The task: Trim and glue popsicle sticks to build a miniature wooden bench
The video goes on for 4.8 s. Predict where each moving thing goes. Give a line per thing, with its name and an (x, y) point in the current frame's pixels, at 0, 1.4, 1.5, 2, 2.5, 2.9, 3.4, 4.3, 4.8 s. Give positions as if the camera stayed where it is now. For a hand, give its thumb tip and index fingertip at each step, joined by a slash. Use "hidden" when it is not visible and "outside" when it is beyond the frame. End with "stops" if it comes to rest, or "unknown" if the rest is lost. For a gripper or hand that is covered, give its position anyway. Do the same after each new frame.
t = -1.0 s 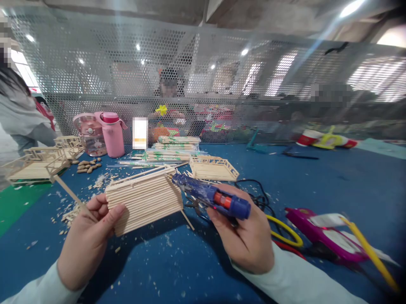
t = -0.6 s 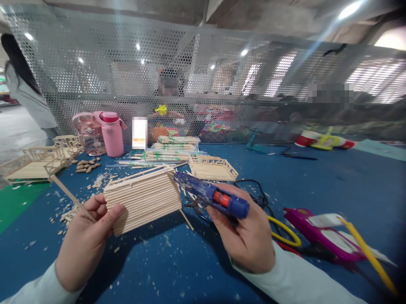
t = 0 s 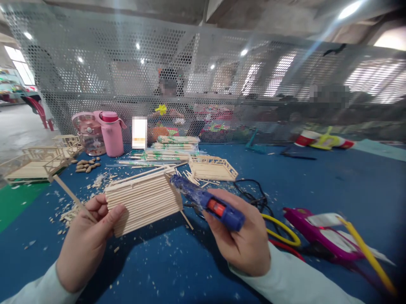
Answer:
miniature wooden stick bench: (143, 200) (153, 211) (152, 210) (153, 213) (148, 208) (147, 209) (145, 207) (165, 236) (164, 234)
blue hot glue gun: (204, 200) (186, 228) (187, 224) (211, 215) (203, 208) (203, 208) (203, 206) (220, 168) (219, 173)
thin wooden stick: (69, 193) (85, 203) (84, 201) (87, 201) (74, 200) (74, 200) (70, 197) (118, 209) (154, 191)
left hand: (127, 203)/(118, 200) (136, 214)/(124, 208) (136, 213)/(125, 208) (137, 210)/(125, 208) (133, 210)/(119, 207) (133, 211)/(119, 206) (132, 210)/(120, 204) (146, 222)/(139, 229) (134, 204)/(145, 194)
right hand: (210, 211)/(209, 192) (200, 238)/(190, 217) (200, 236)/(189, 214) (215, 224)/(212, 200) (209, 219)/(207, 199) (208, 218)/(205, 200) (211, 216)/(208, 199) (222, 174)/(217, 165) (195, 181)/(187, 168)

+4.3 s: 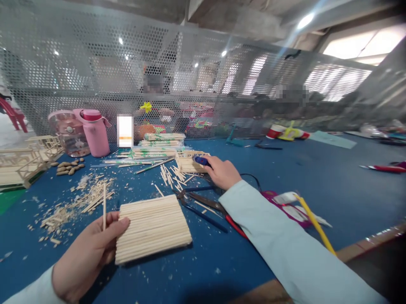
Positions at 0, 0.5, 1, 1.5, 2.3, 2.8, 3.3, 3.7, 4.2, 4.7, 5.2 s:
blue hot glue gun: (203, 161) (202, 166) (201, 171) stops
thin wooden stick: (105, 207) (141, 187) (147, 193) (144, 198) (147, 199) (147, 198) (147, 198) (148, 199) (148, 198) (148, 198) (145, 196)
left hand: (134, 217)/(128, 224) (121, 200)/(133, 190) (125, 185)/(132, 180) (122, 193)/(123, 200) (127, 198)/(125, 205) (116, 192)/(118, 192) unknown
right hand: (205, 166)/(201, 158) (180, 173)/(172, 162) (171, 186)/(168, 189) (167, 191)/(164, 195) (171, 193)/(169, 195) (183, 178)/(178, 176) (172, 188)/(171, 194) (171, 194)/(170, 192) (171, 193)/(174, 194) (175, 185)/(173, 187) (207, 178)/(203, 168)

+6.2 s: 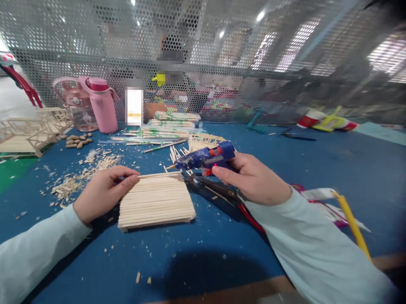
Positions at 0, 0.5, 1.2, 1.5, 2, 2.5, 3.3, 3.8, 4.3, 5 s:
blue hot glue gun: (204, 158) (201, 164) (200, 166) (198, 167) (201, 167) (206, 166) (207, 166) (209, 166) (199, 168) (186, 170)
right hand: (210, 168)/(206, 173) (208, 173)/(199, 166) (206, 173)/(198, 167) (204, 175)/(196, 165) (207, 175)/(197, 165) (213, 175)/(202, 166) (213, 174)/(204, 166) (216, 175)/(206, 166) (204, 176)/(194, 168) (191, 179)/(185, 170)

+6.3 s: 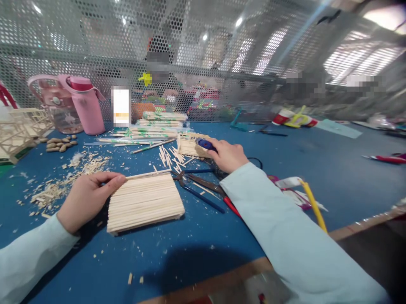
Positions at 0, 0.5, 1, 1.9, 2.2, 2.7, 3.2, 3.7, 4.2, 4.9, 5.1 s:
miniature wooden stick bench: (145, 202) (145, 202) (145, 202) (144, 202) (144, 202) (146, 199) (146, 199) (146, 199) (145, 200) (144, 192) (143, 170)
left hand: (127, 177)/(126, 182) (127, 177)/(126, 182) (126, 177)/(127, 182) (126, 178)/(125, 182) (125, 178)/(125, 182) (110, 167)/(114, 170) (121, 175)/(119, 188) (110, 165)/(118, 173) (126, 178)/(128, 178) (120, 174)/(118, 162) (121, 176)/(121, 166)
right hand: (207, 150)/(204, 140) (208, 151)/(205, 144) (213, 147)/(216, 154) (168, 171)/(166, 174) (167, 170)/(167, 175) (168, 170)/(165, 171) (167, 173)/(166, 175) (170, 167)/(165, 162) (164, 173)/(161, 175) (166, 170)/(163, 160) (174, 169)/(168, 158)

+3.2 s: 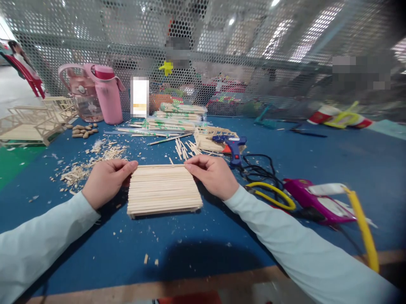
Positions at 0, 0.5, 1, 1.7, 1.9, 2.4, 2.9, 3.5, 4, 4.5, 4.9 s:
miniature wooden stick bench: (164, 189) (163, 190) (162, 189) (162, 182) (164, 159) (168, 176) (171, 189) (173, 184) (161, 185) (161, 187) (162, 188)
left hand: (141, 163)/(137, 176) (131, 153)/(136, 162) (146, 166)/(146, 167) (141, 161)/(137, 151) (144, 163)/(142, 154) (148, 171)/(145, 165) (134, 160)/(142, 155) (134, 158)/(140, 154) (125, 150)/(140, 150) (134, 163)/(140, 159) (137, 164)/(141, 161)
right hand: (185, 166)/(184, 168) (190, 159)/(184, 155) (183, 166)/(179, 167) (186, 163)/(182, 153) (196, 161)/(190, 150) (208, 165)/(200, 155) (203, 159)/(197, 150) (210, 156)/(208, 151) (203, 151)/(196, 148) (190, 160)/(193, 161) (193, 159)/(198, 163)

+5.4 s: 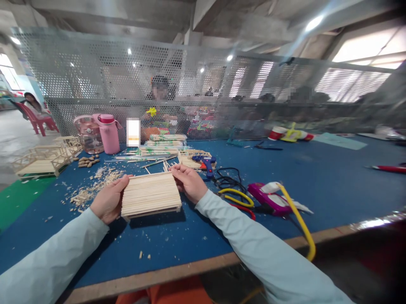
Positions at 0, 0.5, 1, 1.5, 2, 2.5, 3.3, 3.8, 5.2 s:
miniature wooden stick bench: (151, 196) (149, 198) (148, 199) (148, 199) (148, 198) (147, 192) (153, 192) (148, 183) (152, 181)
left hand: (130, 179)/(137, 176) (128, 179)/(132, 177) (117, 173)/(112, 178) (130, 181)/(129, 182) (135, 185)/(135, 180) (134, 195)/(134, 195) (145, 197)/(133, 209) (136, 185)/(131, 176) (135, 178)/(132, 181)
right hand: (171, 171)/(172, 172) (168, 180)/(170, 171) (177, 165)/(182, 177) (171, 173)/(174, 178) (165, 184)/(167, 184) (166, 180)/(172, 190) (195, 198)/(196, 193) (172, 187)/(168, 180) (170, 173)/(169, 176)

